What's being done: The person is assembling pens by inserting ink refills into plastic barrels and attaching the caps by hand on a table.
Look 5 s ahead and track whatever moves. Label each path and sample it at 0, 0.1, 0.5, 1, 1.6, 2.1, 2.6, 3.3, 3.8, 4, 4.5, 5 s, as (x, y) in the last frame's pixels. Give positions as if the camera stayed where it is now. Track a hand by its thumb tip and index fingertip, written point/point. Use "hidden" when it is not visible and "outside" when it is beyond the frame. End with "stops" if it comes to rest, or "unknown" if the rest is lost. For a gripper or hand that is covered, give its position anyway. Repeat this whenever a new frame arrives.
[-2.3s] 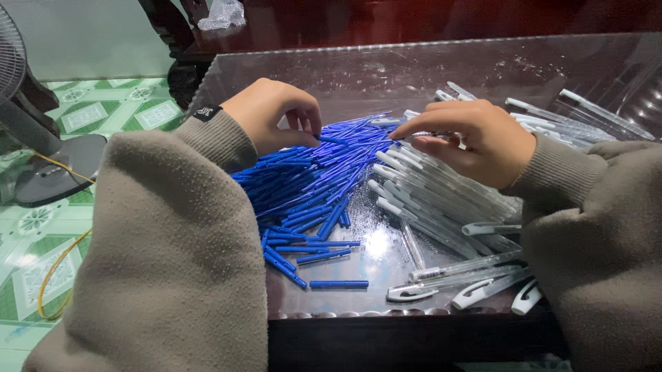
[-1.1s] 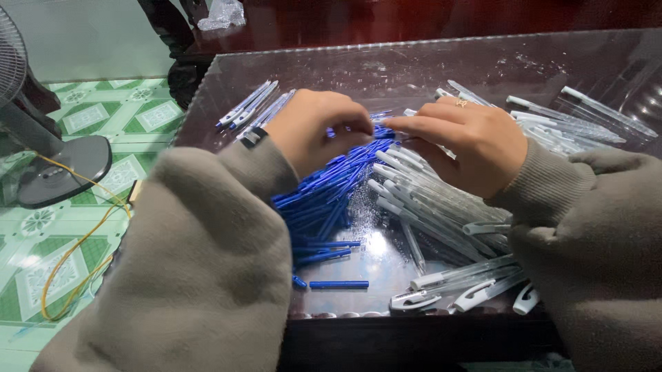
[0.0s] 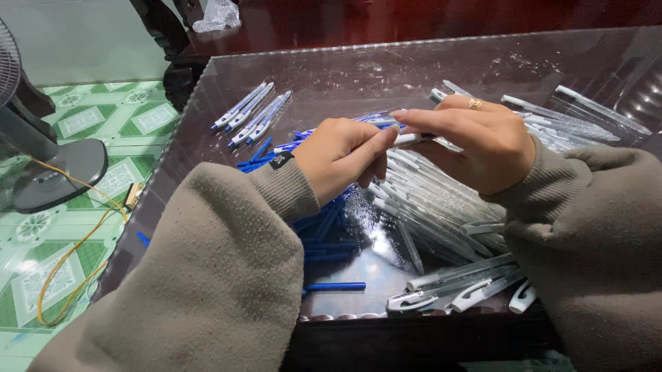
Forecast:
clear pen barrel with white clip: (424, 137) (424, 138) (273, 40) (245, 105) (240, 108) (240, 108) (240, 108) (240, 108) hidden hidden hidden hidden
clear pen barrel with white clip: (535, 110) (535, 110) (535, 110) (520, 109) (517, 98) (485, 84) (429, 161) (420, 156) (428, 116) (438, 105) (449, 113) (443, 120)
left hand: (396, 132)/(379, 180) (394, 136)/(380, 177) (223, 36)/(232, 76) (236, 109)/(213, 116) (360, 232)/(354, 209) (365, 204)/(356, 197) (362, 185)/(367, 167) (379, 163)/(384, 151) (373, 97)/(380, 82) (351, 147)/(332, 141) (319, 124)/(306, 130) (313, 107)/(305, 106)
right hand: (409, 144)/(401, 114) (406, 148)/(400, 116) (485, 87)/(488, 46) (515, 115)/(518, 109) (507, 107)/(514, 99) (475, 92)/(466, 71) (422, 177)/(403, 162) (413, 169)/(395, 151) (423, 126)/(422, 104) (432, 108)/(434, 88) (430, 122)/(429, 104) (428, 133)/(427, 115)

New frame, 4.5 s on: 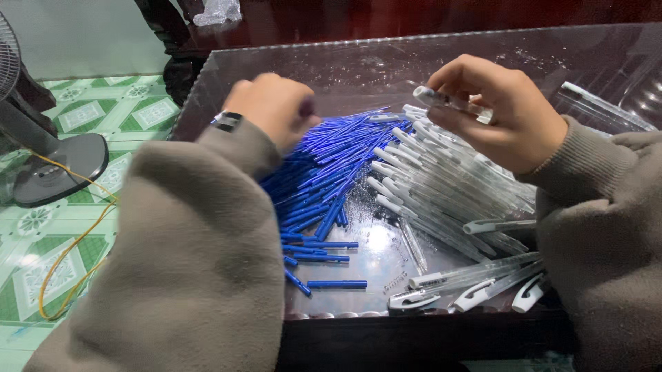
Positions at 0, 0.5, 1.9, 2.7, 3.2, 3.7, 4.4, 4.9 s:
clear pen barrel with white clip: (450, 103) (444, 111) (428, 137) (432, 130) (420, 134) (416, 144) stops
short blue plastic tube: hidden hidden hidden (335, 127) (379, 133) hidden hidden hidden
left hand: (319, 118)/(306, 124) (313, 100)/(305, 99) (287, 154)/(280, 144) (319, 134)/(308, 130) (376, 138)/(363, 129) (399, 154)/(360, 149) (362, 127)/(359, 144) (390, 143)/(369, 153)
right hand: (431, 115)/(430, 97) (429, 127)/(428, 108) (420, 144)/(387, 132) (419, 141)/(391, 122) (421, 143)/(394, 104) (420, 149)/(391, 113) (417, 152)/(398, 95) (414, 149)/(394, 113)

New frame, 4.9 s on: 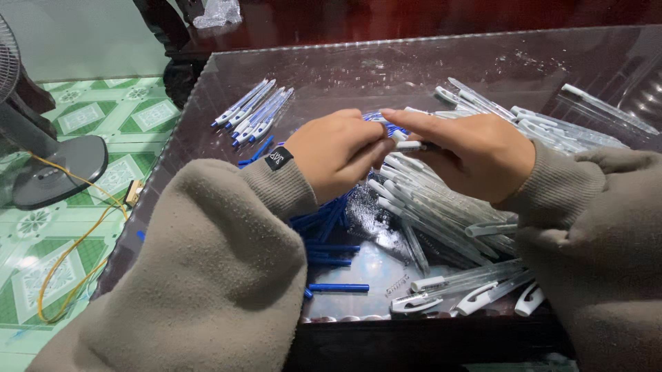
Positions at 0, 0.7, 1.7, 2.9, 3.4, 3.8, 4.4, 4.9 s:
clear pen barrel with white clip: (419, 146) (423, 133) (246, 106) (243, 107) hidden hidden hidden hidden
clear pen barrel with white clip: hidden hidden hidden (470, 94) (504, 83) (517, 50) (419, 116) (413, 126)
left hand: (390, 146)/(369, 156) (393, 134)/(388, 158) (230, 124)/(208, 125) (352, 183)/(342, 176) (348, 145)/(358, 137) (336, 116)/(345, 116) (375, 111)/(382, 101) (386, 129)/(383, 120)
right hand: (413, 152)/(393, 117) (422, 136)/(404, 99) (501, 116)/(501, 112) (486, 107)/(499, 114) (540, 81)/(542, 87) outside/(570, 13) (404, 129)/(378, 92) (400, 138)/(380, 103)

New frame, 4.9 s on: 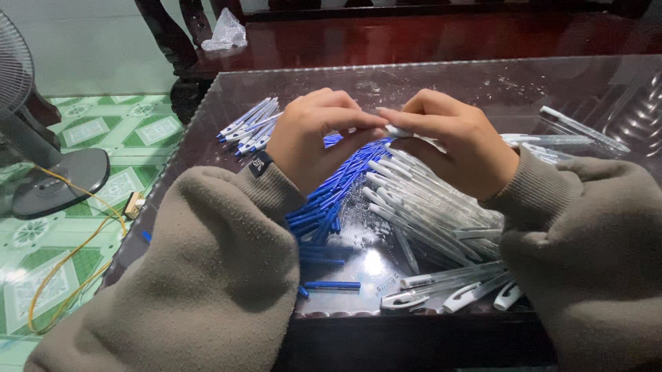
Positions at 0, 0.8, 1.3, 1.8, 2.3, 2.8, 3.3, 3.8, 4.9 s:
clear pen barrel with white clip: (409, 133) (413, 116) (419, 124) (419, 131) (412, 148) (411, 155) (416, 141) (416, 141) (403, 143)
short blue plastic tube: hidden hidden hidden hidden hidden hidden (330, 138) (341, 139) (372, 141)
thin blue ink refill: hidden hidden (314, 120) (343, 121) (365, 143) hidden hidden hidden hidden
left hand: (385, 135)/(383, 127) (325, 157)/(306, 152) (280, 122)/(267, 119) (300, 117)/(294, 117) (359, 147)/(340, 143) (279, 173)/(277, 164) (317, 144)/(312, 142) (325, 147)/(321, 146) (373, 146)/(373, 141)
right hand: (397, 145)/(380, 113) (409, 121)/(387, 100) (408, 129)/(392, 113) (403, 136)/(385, 124) (392, 150)/(370, 142) (397, 157)/(375, 152) (401, 138)/(383, 133) (404, 136)/(385, 129) (400, 146)/(381, 123)

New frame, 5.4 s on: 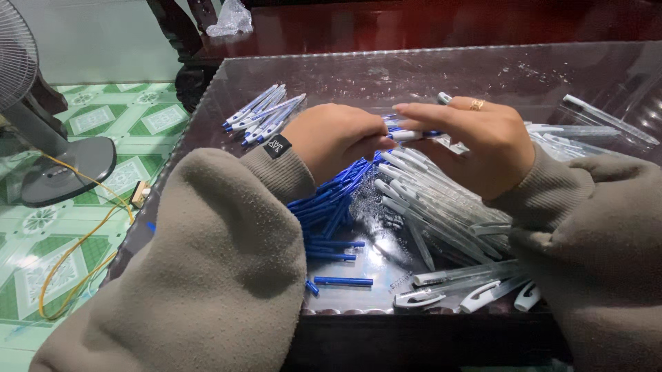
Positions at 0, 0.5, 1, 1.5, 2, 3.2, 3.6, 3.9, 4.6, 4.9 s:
clear pen barrel with white clip: (419, 134) (422, 133) (256, 70) hidden hidden hidden hidden hidden hidden hidden
clear pen barrel with white clip: hidden hidden hidden (490, 115) (493, 116) (450, 91) (453, 95) (445, 110) (435, 127) (425, 132)
left hand: (390, 141)/(371, 146) (403, 129)/(389, 165) (220, 65)/(209, 87) (298, 119)/(280, 118) (341, 151)/(329, 148) (342, 136)/(334, 139) (321, 150)/(302, 141) (371, 200)/(362, 183) (375, 154)/(374, 154) (384, 148)/(388, 146)
right hand: (406, 143)/(402, 111) (425, 131)/(415, 117) (493, 97)/(497, 80) (494, 116)/(507, 121) (486, 120)/(500, 122) (457, 104)/(451, 99) (445, 102)/(445, 120) (440, 113)/(447, 131) (429, 136)/(431, 134) (420, 145)/(419, 138)

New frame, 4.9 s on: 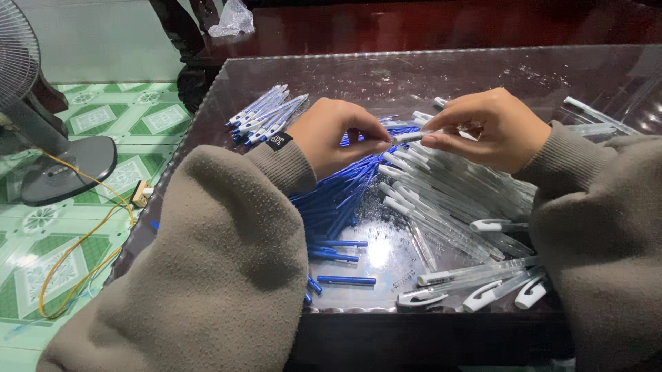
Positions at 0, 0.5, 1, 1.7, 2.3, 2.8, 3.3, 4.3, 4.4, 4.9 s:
clear pen barrel with white clip: (429, 133) (426, 130) (424, 129) (424, 129) (427, 122) (431, 119) (443, 109) (430, 133) (429, 135) (436, 127)
left hand: (388, 148)/(392, 146) (394, 136)/(380, 134) (385, 138)/(385, 125) (387, 150)/(379, 136) (390, 121)/(395, 115) (404, 113)/(406, 97) (398, 133)/(388, 129) (345, 154)/(327, 146) (340, 149)/(330, 147) (313, 111)/(304, 110)
right hand: (424, 146)/(423, 139) (417, 141)/(420, 123) (422, 133)/(416, 126) (423, 129)/(421, 128) (426, 125)/(419, 121) (423, 134)/(405, 107) (429, 119)/(413, 101) (418, 145)/(396, 127) (417, 147)/(395, 131) (424, 139)/(405, 124)

